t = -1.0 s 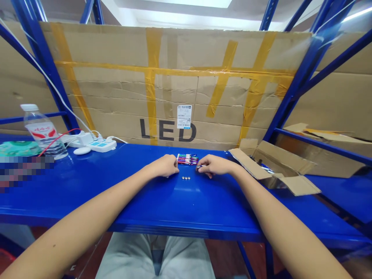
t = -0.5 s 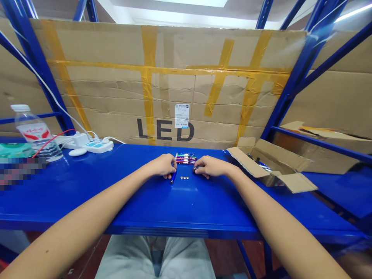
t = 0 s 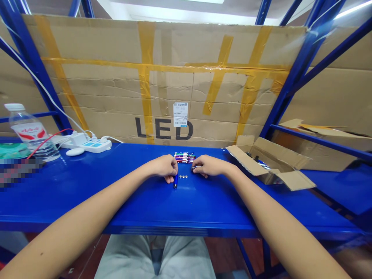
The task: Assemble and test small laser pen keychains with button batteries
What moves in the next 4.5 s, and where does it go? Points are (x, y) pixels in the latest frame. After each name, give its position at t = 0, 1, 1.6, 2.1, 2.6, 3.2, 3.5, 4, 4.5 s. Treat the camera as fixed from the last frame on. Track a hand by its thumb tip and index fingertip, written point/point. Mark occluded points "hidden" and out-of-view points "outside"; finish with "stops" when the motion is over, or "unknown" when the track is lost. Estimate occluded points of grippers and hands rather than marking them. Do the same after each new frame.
blue carabiner clip: (193, 167) (192, 163) (190, 160) (189, 157) (193, 164) (196, 172) (196, 173) hidden hidden
left hand: (176, 174)/(178, 175) (180, 163)/(178, 163) (190, 164)/(191, 161) (185, 155)/(185, 156) (184, 152)/(184, 153) (174, 165)/(176, 166) (174, 168)/(175, 171) (176, 172)/(178, 173) (175, 172)/(176, 173)
right hand: (194, 172)/(196, 174) (192, 169)/(194, 172) (186, 160)/(190, 158) (189, 152)/(191, 153) (187, 159)/(186, 154) (197, 174)/(201, 176) (197, 175)/(200, 173) (198, 179)/(199, 175) (198, 179)/(197, 173)

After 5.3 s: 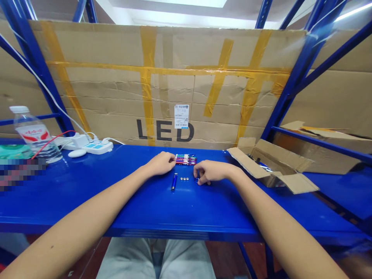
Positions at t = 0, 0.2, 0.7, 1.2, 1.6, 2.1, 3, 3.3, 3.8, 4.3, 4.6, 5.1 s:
left hand: (174, 163)/(173, 167) (177, 161)/(178, 164) (185, 166)/(185, 165) (184, 165)/(182, 166) (184, 161)/(185, 161) (185, 161)/(183, 163) (179, 165)/(179, 166) (179, 168)/(182, 170) (181, 166)/(183, 164) (181, 170)/(184, 173) stops
right hand: (200, 185)/(197, 180) (201, 186)/(197, 181) (198, 165)/(195, 166) (190, 168)/(186, 167) (189, 160)/(186, 162) (190, 160)/(187, 162) (195, 163)/(193, 166) (193, 167)/(192, 169) (193, 162)/(192, 165) (191, 168)/(190, 171) stops

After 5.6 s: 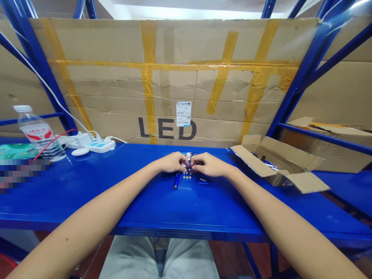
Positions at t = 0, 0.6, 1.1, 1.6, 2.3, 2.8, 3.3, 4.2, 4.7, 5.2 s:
red laser pen barrel: hidden hidden hidden hidden (160, 169) (168, 178) (173, 181) stops
left hand: (186, 171)/(189, 170) (186, 173)/(189, 170) (187, 174)/(190, 170) (167, 167)/(169, 166) (161, 165)/(164, 164) (171, 174)/(170, 171) (175, 177)/(173, 175) (180, 162)/(177, 162) (189, 155)/(188, 156) (190, 153)/(188, 153)
right hand: (194, 167)/(193, 171) (194, 168)/(193, 171) (193, 169)/(192, 172) (198, 160)/(197, 163) (197, 163)/(197, 165) (197, 163)/(197, 166) (197, 163)/(197, 166) (195, 162)/(194, 165) (188, 160)/(183, 154) (190, 156)/(183, 153)

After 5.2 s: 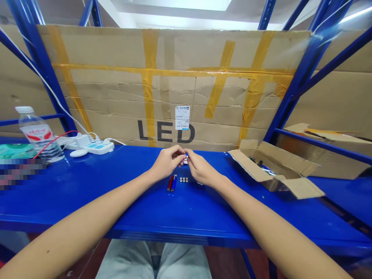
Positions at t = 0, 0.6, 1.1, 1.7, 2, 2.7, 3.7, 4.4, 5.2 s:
red carabiner clip: hidden hidden (198, 171) (202, 181) stops
left hand: (186, 156)/(185, 157) (188, 158)/(188, 157) (174, 163)/(175, 164) (170, 170)/(171, 171) (170, 169)/(171, 172) (170, 173)/(171, 176) (170, 174)/(171, 176) (179, 161)/(182, 161) (183, 163)/(183, 163)
right hand: (187, 159)/(180, 157) (187, 156)/(182, 152) (201, 174)/(199, 175) (201, 177)/(199, 178) (201, 178)/(198, 180) (199, 178)/(199, 179) (197, 172)/(199, 175) (197, 165)/(190, 163) (190, 164)/(190, 167)

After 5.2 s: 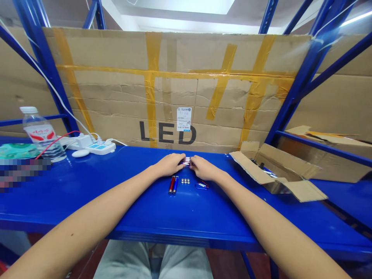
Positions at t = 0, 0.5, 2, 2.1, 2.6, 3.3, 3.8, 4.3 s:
purple laser pen barrel: hidden hidden hidden hidden hidden hidden (159, 179) (165, 184)
left hand: (185, 165)/(184, 164) (187, 163)/(185, 165) (183, 170)/(183, 173) (183, 171)/(182, 174) (184, 175)/(182, 177) (173, 166)/(170, 166) (166, 175)/(164, 173) (170, 179)/(168, 177)

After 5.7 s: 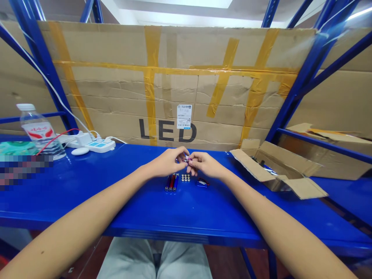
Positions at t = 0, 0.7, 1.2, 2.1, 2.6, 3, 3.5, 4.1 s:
purple carabiner clip: (189, 160) (188, 157) (196, 164) (207, 175) (207, 178) (206, 178) stops
left hand: (186, 163)/(190, 158) (186, 157)/(188, 157) (188, 160)/(190, 161) (167, 166)/(168, 166) (166, 167)/(167, 170) (166, 170)/(168, 173) (169, 172)/(170, 175) (182, 162)/(186, 162)
right hand: (187, 162)/(190, 163) (188, 159)/(183, 157) (189, 158)/(185, 157) (208, 174)/(206, 173) (207, 175)/(204, 176) (207, 175)/(203, 175) (206, 172)/(202, 172) (199, 165)/(192, 161)

